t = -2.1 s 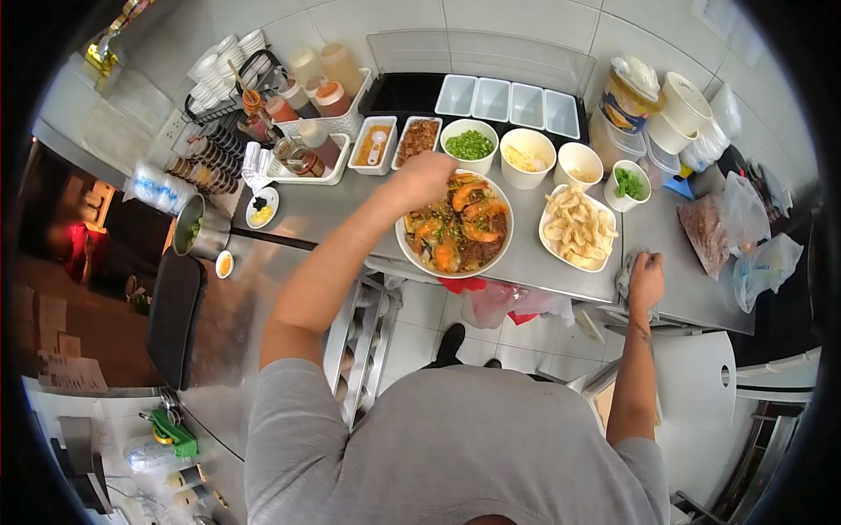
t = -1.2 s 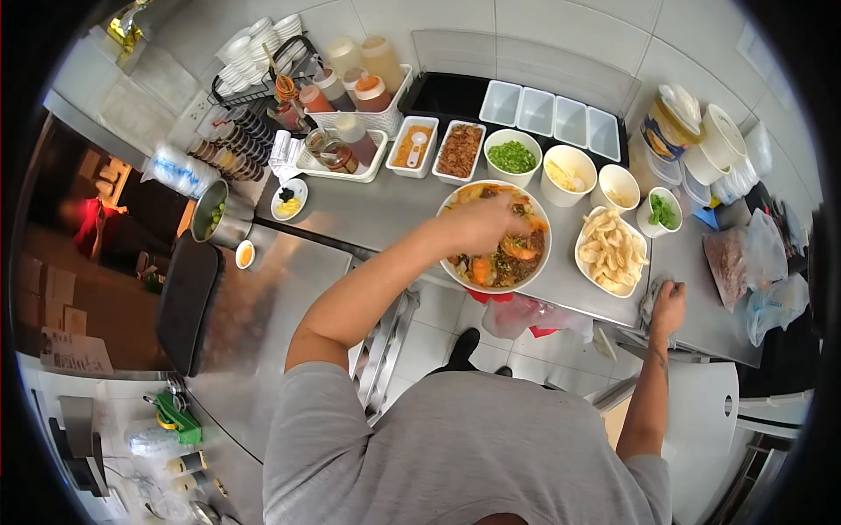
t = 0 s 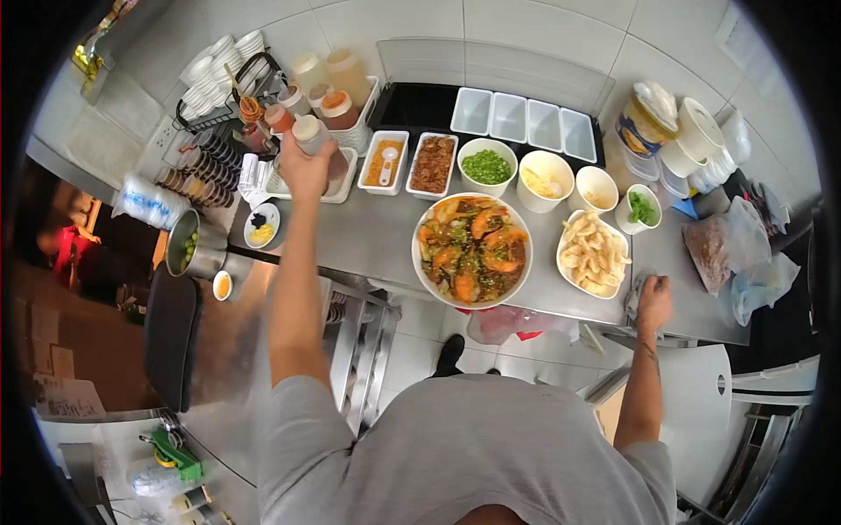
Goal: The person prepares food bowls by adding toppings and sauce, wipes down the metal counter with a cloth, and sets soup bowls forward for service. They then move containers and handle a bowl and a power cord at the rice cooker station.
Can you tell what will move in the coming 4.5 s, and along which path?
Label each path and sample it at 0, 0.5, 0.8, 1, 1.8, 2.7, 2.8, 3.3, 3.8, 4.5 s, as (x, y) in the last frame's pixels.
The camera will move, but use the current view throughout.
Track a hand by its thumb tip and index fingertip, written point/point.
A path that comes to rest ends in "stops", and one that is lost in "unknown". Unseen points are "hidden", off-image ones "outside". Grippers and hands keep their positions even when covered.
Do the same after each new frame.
squeeze bottle of brown sauce: (319, 144) (387, 211) (374, 228) (399, 220) (326, 160) stops
crumpled gray wiping cloth: (636, 297) (635, 299) (636, 301) (636, 297) (636, 298) (448, 414) (422, 413) (270, 355) (296, 268) (344, 250)
left hand: (333, 142)/(307, 129) (423, 239)/(432, 215) (409, 255)/(422, 234) (411, 240)/(415, 204) (330, 153)/(312, 137) (441, 400)/(435, 393) (414, 409)/(406, 402) (246, 369)/(241, 362) (312, 282)/(299, 262) (340, 263)/(332, 238)
right hand: (658, 281)/(661, 286) (654, 277)/(659, 281) (655, 277)/(659, 280) (654, 277)/(658, 281) (656, 276)/(657, 282) (462, 392)/(456, 375) (439, 392)/(434, 376) (294, 352)/(299, 340) (320, 300)/(322, 287) (349, 250)/(348, 229)

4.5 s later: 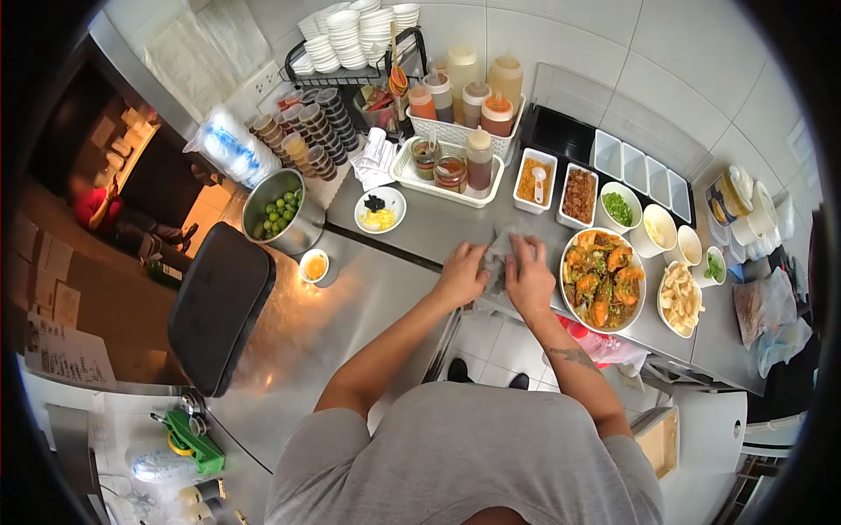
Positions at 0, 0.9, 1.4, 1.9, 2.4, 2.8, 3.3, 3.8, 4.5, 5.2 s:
left hand: (486, 269)/(484, 242) (493, 274)/(481, 267) (494, 274)/(496, 252) (489, 271)/(486, 262) stops
right hand: (512, 259)/(516, 237) (507, 253)/(514, 255) stops

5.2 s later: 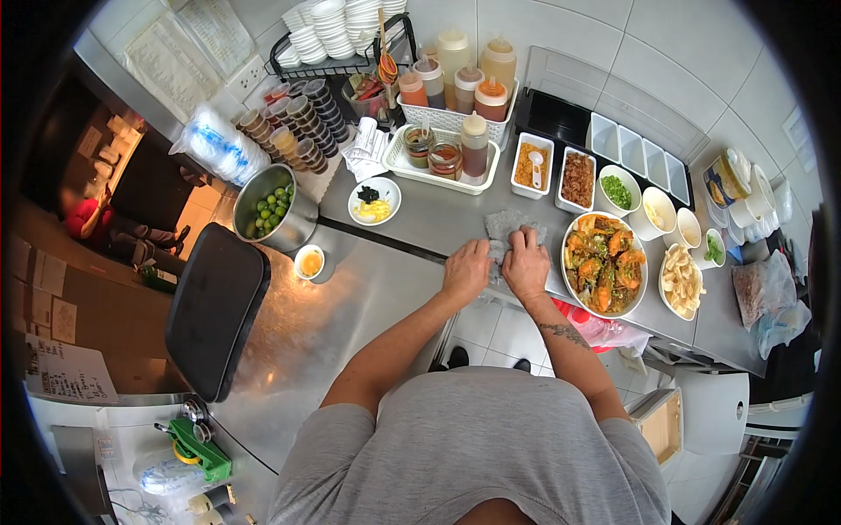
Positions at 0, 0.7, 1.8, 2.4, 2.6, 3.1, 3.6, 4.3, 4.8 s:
crumpled gray wiping cloth: (505, 236) (505, 237) (505, 236) (509, 241) (514, 245) (527, 239) (524, 232) (522, 223) (476, 277)
left hand: (490, 260)/(483, 252) (488, 259)/(484, 251) (488, 258)/(482, 251) (486, 255)/(481, 246) (486, 255)/(480, 245) (490, 256)/(482, 234) (497, 266)/(512, 247) (499, 247)/(502, 218) (452, 292)/(455, 286)

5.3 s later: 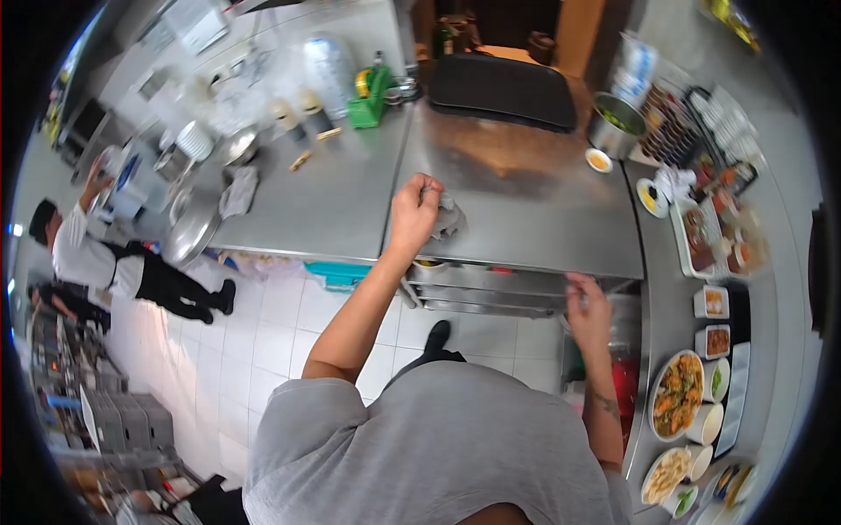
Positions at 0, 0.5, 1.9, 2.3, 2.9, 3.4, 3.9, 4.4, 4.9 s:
crumpled gray wiping cloth: (444, 217) (351, 207) (324, 175) stops
flat light gray rag: (238, 192) (238, 192) (238, 192) (238, 192) (238, 192) (235, 185) (244, 170) (238, 170) (235, 167)
left hand: (435, 192)/(440, 192) (284, 260)/(285, 243) (171, 272)/(166, 270) (168, 238)/(166, 237) (165, 217)/(163, 206) (167, 209)/(163, 199) (176, 199)/(170, 191) (173, 195)/(174, 188) (174, 140)/(176, 147)
right hand: (576, 290)/(576, 278) (354, 233)/(345, 207) (159, 264)/(161, 271) (175, 215)/(178, 224) (220, 203)/(226, 191) (224, 193)/(234, 183) (238, 174)/(244, 168) stops

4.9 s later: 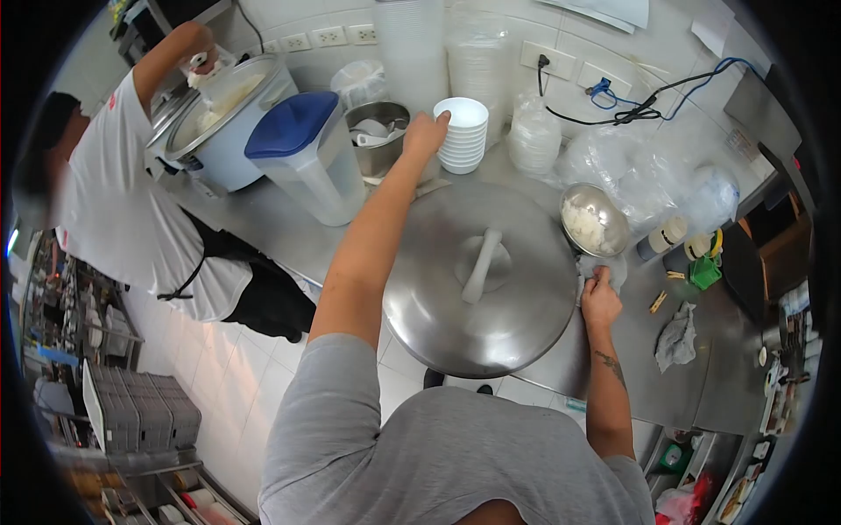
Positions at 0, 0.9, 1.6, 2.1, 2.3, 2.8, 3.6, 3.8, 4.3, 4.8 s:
stack of small white bowls: (461, 122) (448, 118) (607, 285) (628, 323) stops
white rice paddle: hidden hidden hidden hidden hidden hidden (396, 127) (399, 127) (414, 161) (410, 176)
left hand: (447, 117)/(432, 129) (436, 133)/(435, 127) (584, 284)/(592, 273) (618, 308)/(610, 298) (600, 257)/(594, 251) (388, 131)/(387, 130) (389, 133)/(385, 131) (388, 141)/(384, 131) (402, 185)/(397, 176) (403, 200)/(394, 187)
right hand: (594, 278)/(599, 273) (597, 278)/(600, 273) (637, 296)/(630, 296) (648, 325)/(647, 323) stops

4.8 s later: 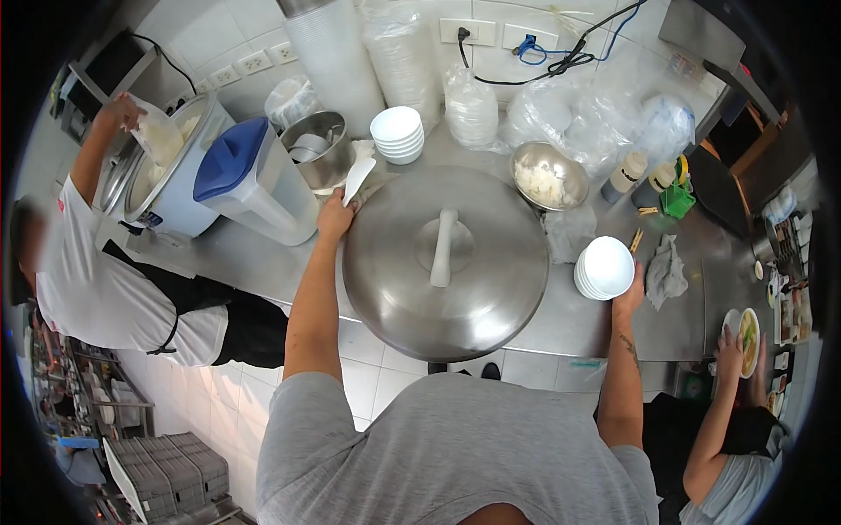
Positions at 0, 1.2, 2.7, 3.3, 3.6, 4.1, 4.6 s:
right hand: (628, 262)/(630, 265) (671, 260)/(664, 255) (763, 342)/(734, 427) (759, 338)/(720, 427) (750, 335)/(707, 425) (741, 352)/(690, 443) (653, 249)/(619, 303)

